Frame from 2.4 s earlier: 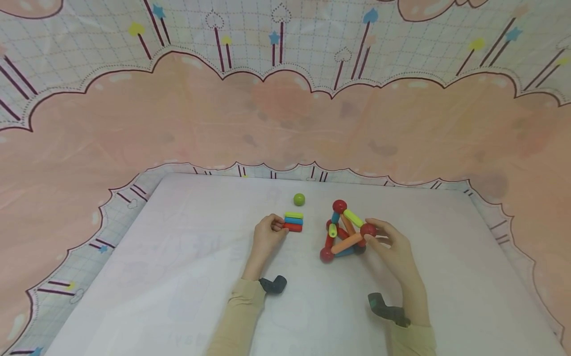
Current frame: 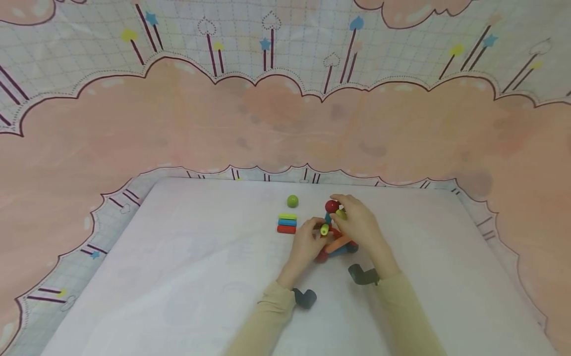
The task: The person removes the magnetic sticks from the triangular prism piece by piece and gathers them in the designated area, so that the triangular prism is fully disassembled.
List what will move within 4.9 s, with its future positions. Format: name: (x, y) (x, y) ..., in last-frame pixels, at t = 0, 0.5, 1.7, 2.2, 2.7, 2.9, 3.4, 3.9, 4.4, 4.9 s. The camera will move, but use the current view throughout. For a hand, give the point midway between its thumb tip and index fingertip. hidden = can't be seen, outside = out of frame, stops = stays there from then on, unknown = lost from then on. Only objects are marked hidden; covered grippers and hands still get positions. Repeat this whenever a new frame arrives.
long yellow-green magnetic stick: (325, 229) (312, 224) (306, 224) (306, 225) (299, 220) (292, 217) (274, 211) (259, 209) (255, 211) (256, 213)
left hand: (323, 228) (314, 222) (307, 223) (306, 223) (300, 218) (292, 214) (273, 211) (255, 210) (251, 211) (250, 213)
right hand: (325, 206) (318, 208) (316, 212) (316, 212) (316, 210) (316, 207) (335, 213) (347, 223) (349, 229) (349, 232)

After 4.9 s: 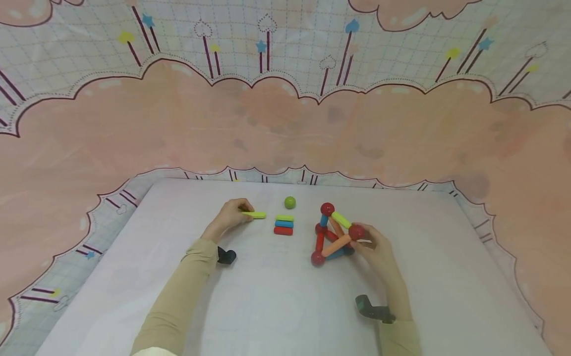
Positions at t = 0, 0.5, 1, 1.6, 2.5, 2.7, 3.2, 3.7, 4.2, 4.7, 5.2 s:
red magnetic ball: (356, 232) (356, 233) (348, 241) (347, 239) (334, 236) (333, 237) (334, 236) (331, 234) (329, 234) (328, 234) (325, 233)
left hand: (247, 214) (245, 209) (274, 228) (306, 242) (330, 235) (331, 237) (330, 236) (329, 234) (328, 234) (325, 234) (321, 233)
right hand: (345, 234) (345, 237) (337, 248) (336, 247) (327, 242) (327, 242) (327, 243) (327, 242) (326, 242) (332, 235) (325, 227)

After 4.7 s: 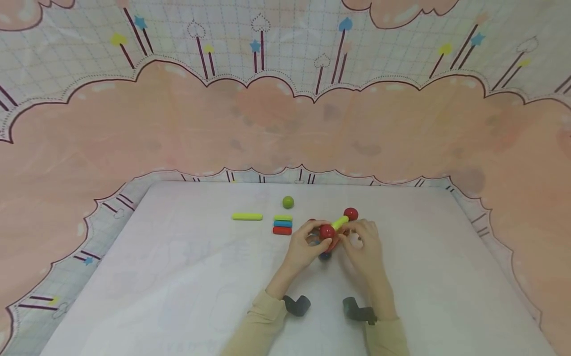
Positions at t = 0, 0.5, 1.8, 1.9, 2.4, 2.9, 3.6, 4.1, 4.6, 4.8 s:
red magnetic ball: (327, 232) (323, 231) (271, 196) (272, 195) (275, 200) stops
left hand: (324, 232) (320, 232) (266, 196) (267, 195) (271, 199) (271, 200) (267, 189) (297, 197) (327, 221) (332, 227)
right hand: (331, 233) (324, 225) (338, 218) (339, 217) (344, 215) (344, 214) (344, 214) (344, 217) (339, 227) (338, 229)

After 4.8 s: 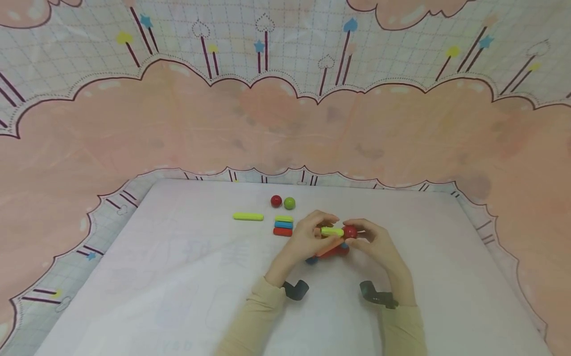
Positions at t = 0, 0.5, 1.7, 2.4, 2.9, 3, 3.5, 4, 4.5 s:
short yellow-green magnetic stick: (332, 231) (331, 232) (326, 230) (305, 222) (290, 229) (287, 230) (281, 234) stops
left hand: (333, 229) (336, 235) (332, 232) (302, 221) (284, 230) (281, 231) (271, 234) stops

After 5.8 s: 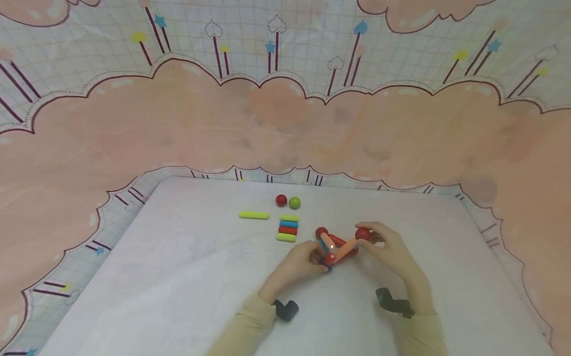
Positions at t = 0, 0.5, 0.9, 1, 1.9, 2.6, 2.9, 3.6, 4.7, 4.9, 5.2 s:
magnetic stick-and-ball structure: (340, 248) (352, 255) (345, 250) (343, 249) (343, 247) (341, 245) (336, 245) (356, 240) stops
long orange magnetic stick: (328, 242) (335, 242) (331, 242) (331, 243) (330, 242) (323, 236) (314, 232) (308, 239) (306, 239) (301, 235) (286, 227)
left hand: (320, 263) (334, 264) (333, 262) (334, 261) (323, 242) (319, 237) (313, 237) (309, 239) (305, 239) (301, 235) (286, 227)
right hand: (350, 234) (377, 257) (366, 241) (363, 238) (362, 234) (337, 241) (333, 241) (315, 248) stops

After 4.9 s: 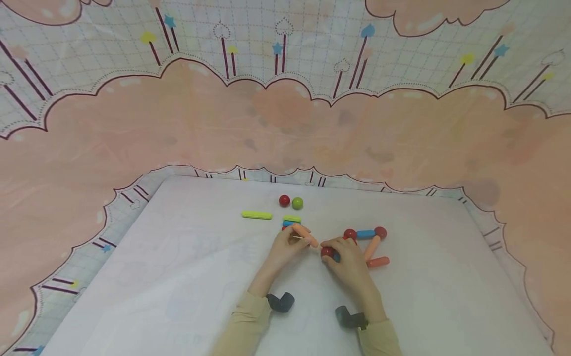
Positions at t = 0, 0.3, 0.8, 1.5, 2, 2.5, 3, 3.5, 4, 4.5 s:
long orange magnetic stick: (305, 235) (291, 228) (264, 222) (255, 218) (253, 219) (255, 219) stops
left hand: (304, 236) (290, 228) (262, 221) (245, 218) (239, 218) (236, 218) (237, 217) (235, 215) (257, 214) (299, 228)
right hand: (316, 251) (315, 251) (315, 252) (316, 251) (316, 251) (315, 251) (315, 251) (322, 249) (330, 252) (332, 254)

